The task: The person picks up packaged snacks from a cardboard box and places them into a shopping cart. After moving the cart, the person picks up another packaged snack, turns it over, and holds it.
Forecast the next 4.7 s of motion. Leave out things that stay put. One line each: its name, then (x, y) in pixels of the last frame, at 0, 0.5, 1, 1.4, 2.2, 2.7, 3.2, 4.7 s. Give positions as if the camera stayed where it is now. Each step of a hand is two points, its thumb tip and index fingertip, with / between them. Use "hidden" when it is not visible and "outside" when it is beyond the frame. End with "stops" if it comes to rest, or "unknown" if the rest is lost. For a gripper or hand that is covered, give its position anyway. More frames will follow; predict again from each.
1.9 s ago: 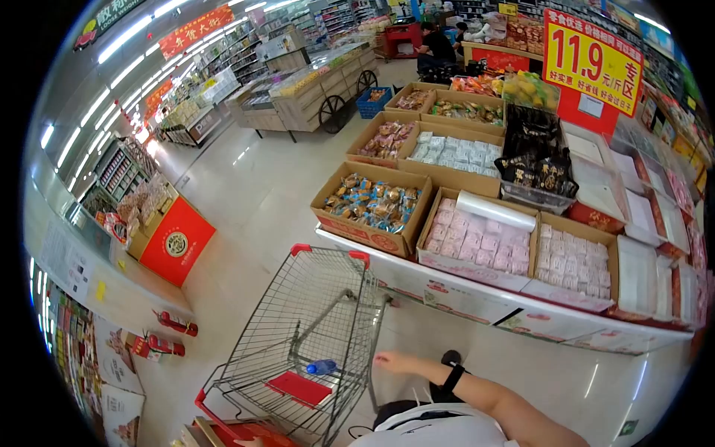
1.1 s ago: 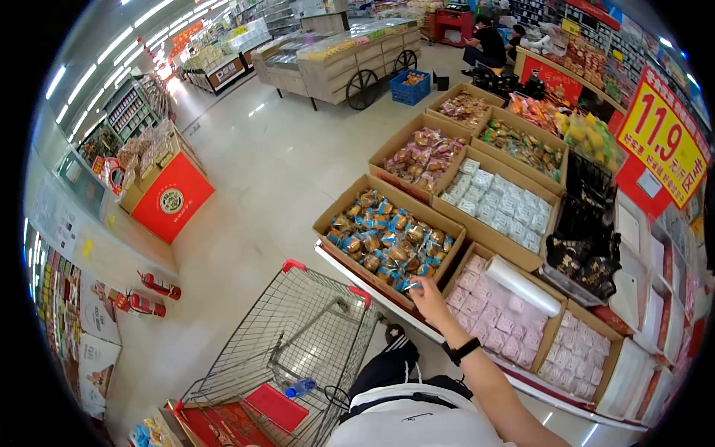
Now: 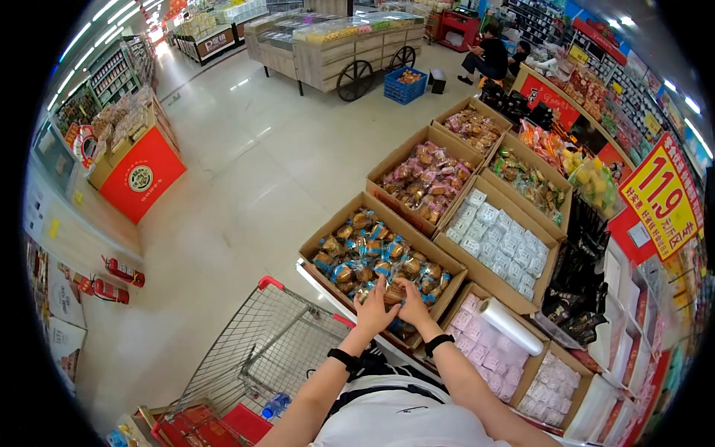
handful of blue-wrapped cakes: (394, 292) (390, 291) (386, 289) (386, 291) (393, 290) (394, 290) (389, 293) (361, 278)
left hand: (398, 303)/(382, 273) (400, 300)/(386, 276) (396, 289)/(385, 275) (397, 292)/(386, 274) (400, 298)/(391, 274) (395, 298)/(391, 275) (390, 289)/(386, 280) (364, 276)/(360, 273)
right hand: (394, 300)/(395, 278) (386, 304)/(392, 280) (408, 287)/(416, 278) (402, 300)/(408, 286) (403, 299)/(408, 286) (403, 301)/(408, 286) (411, 278)/(411, 285) (388, 301)/(392, 283)

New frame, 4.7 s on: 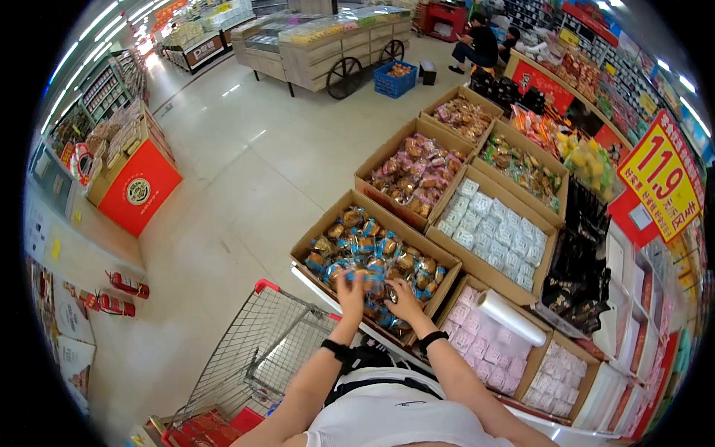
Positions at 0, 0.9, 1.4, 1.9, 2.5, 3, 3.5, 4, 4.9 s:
blue-wrapped cake: hidden hidden hidden (394, 284) (386, 293) (331, 322) (296, 368) hidden hidden
left hand: (356, 275)/(352, 272) (319, 345)/(313, 343) (366, 299)/(359, 274) (337, 292)/(323, 285) (309, 335)/(301, 333) (317, 310)/(334, 304) (292, 361)/(288, 358) (325, 295)/(323, 285) (392, 324)/(390, 294)
right hand: (384, 299)/(387, 280) (374, 312)/(374, 281) (379, 302)/(372, 286) (392, 286)/(389, 276) (385, 287)/(382, 286) (343, 322)/(337, 319) (378, 307)/(378, 296) (395, 328)/(387, 296) (397, 325)/(396, 302)

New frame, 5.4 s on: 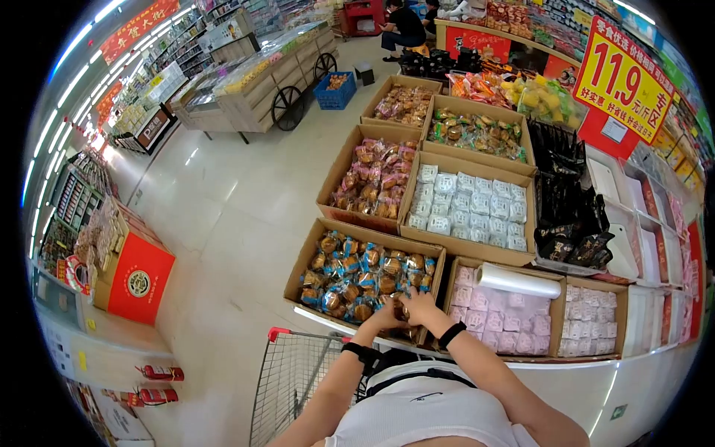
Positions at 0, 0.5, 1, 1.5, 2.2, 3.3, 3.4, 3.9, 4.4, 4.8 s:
handful of blue-wrapped cakes: (399, 311) (399, 310) (397, 309) (379, 304) (346, 396) hidden hidden hidden hidden hidden
left hand: (406, 319)/(398, 293) (396, 318)/(393, 290) (402, 323)/(393, 291) (381, 318)/(369, 294) (332, 401)/(337, 400) (365, 310)/(348, 288) stops
right hand: (409, 315)/(401, 292) (409, 312)/(401, 289) (406, 317)/(399, 296) (383, 317)/(376, 295) (336, 385)/(341, 372) (399, 300)/(398, 271) (399, 297)/(397, 268) (387, 295)/(384, 258) (390, 302)/(382, 277) (381, 314)/(383, 295)

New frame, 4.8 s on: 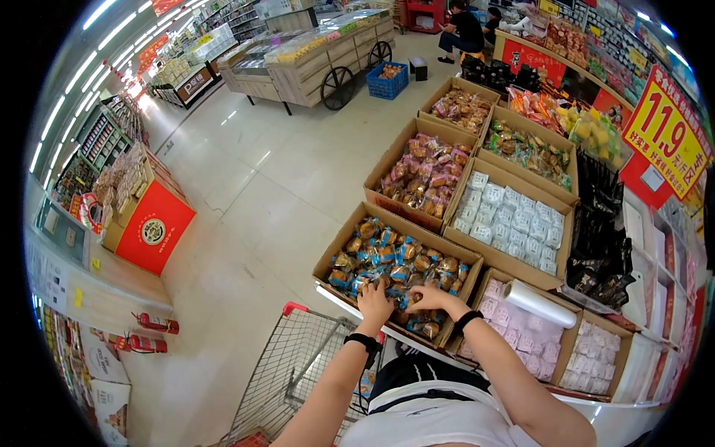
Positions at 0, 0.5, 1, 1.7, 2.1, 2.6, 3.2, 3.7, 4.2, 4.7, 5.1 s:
handful of blue-wrapped cakes: (372, 286) (372, 287) (374, 287) (371, 280) (345, 297) (318, 381) hidden hidden hidden hidden hidden
blue-wrapped cake: (413, 297) (413, 310) (413, 313) (412, 312) (410, 309) (339, 366) (354, 339) hidden hidden hidden hidden
left hand: (392, 298)/(381, 277) (389, 299)/(376, 276) (395, 305)/(382, 271) (381, 293)/(379, 269) (339, 292)/(333, 277) (320, 381)/(319, 369) (300, 364)/(302, 363) (362, 269)/(348, 249) (373, 276)/(344, 253) (380, 284)/(355, 256) (375, 287)/(364, 267)
right hand: (408, 309)/(412, 291) (403, 314)/(415, 300) (402, 316)/(416, 301) (402, 315)/(415, 302) (399, 315)/(412, 298) (336, 374)/(332, 363) (361, 339)/(358, 334) (429, 276)/(442, 257) (432, 283)/(446, 255) (433, 282)/(446, 257) (444, 278)/(444, 260)

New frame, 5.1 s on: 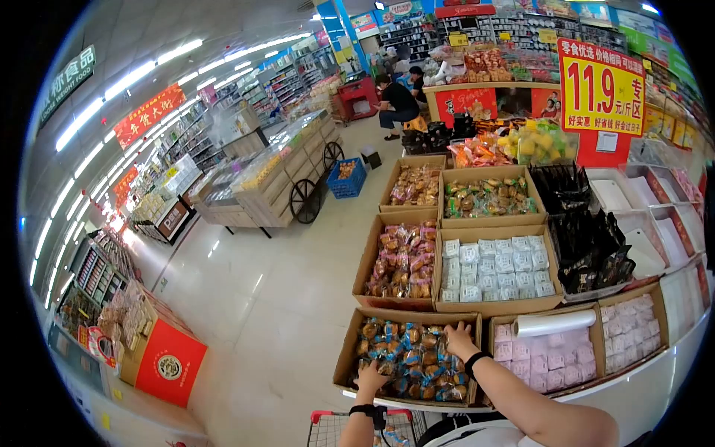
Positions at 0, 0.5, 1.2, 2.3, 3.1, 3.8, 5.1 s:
handful of blue-wrapped cakes: (378, 369) (378, 370) (343, 396) hidden hidden hidden hidden
handful of blue-wrapped cakes: hidden hidden hidden hidden (432, 371) (431, 356) (429, 350)
left hand: (393, 375)/(378, 362) (394, 378)/(378, 360) (350, 388)/(348, 382) outside (435, 382)/(421, 371) (431, 363)/(417, 339) (431, 366)/(416, 340)
right hand: (453, 344)/(447, 328) (454, 347)/(446, 328) (438, 339)/(439, 331) (382, 444)/(382, 444) (439, 367)/(447, 349) (439, 374)/(442, 347) (437, 365)/(441, 344)

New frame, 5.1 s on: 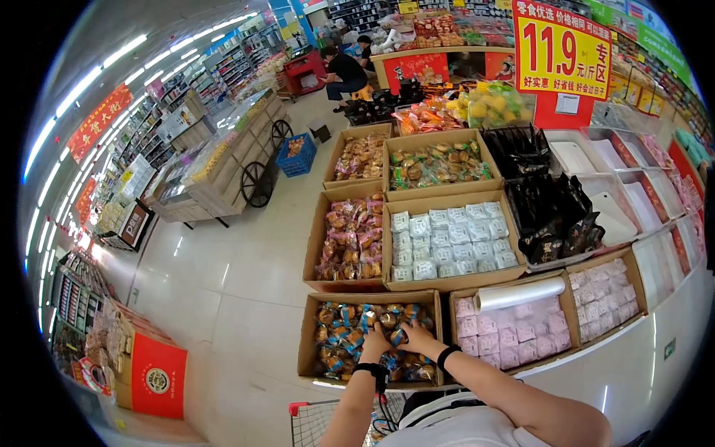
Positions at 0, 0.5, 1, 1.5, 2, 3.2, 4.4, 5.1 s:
handful of blue-wrapped cakes: (390, 331) (389, 343) (364, 405) (385, 432) (365, 440) hidden hidden hidden
left hand: (395, 347)/(376, 321) (396, 354)/(385, 335) (347, 398)/(355, 389) (368, 427)/(380, 422) (356, 444)/(363, 437) (347, 366)/(330, 352) (355, 372)/(349, 367) (370, 369)/(360, 359)
right hand: (399, 346)/(401, 324) (388, 349)/(393, 337) (369, 404)/(358, 387) (383, 434)/(373, 422) (367, 431)/(366, 424) (402, 363)/(403, 346) (417, 374)/(406, 354) (403, 362)/(405, 351)

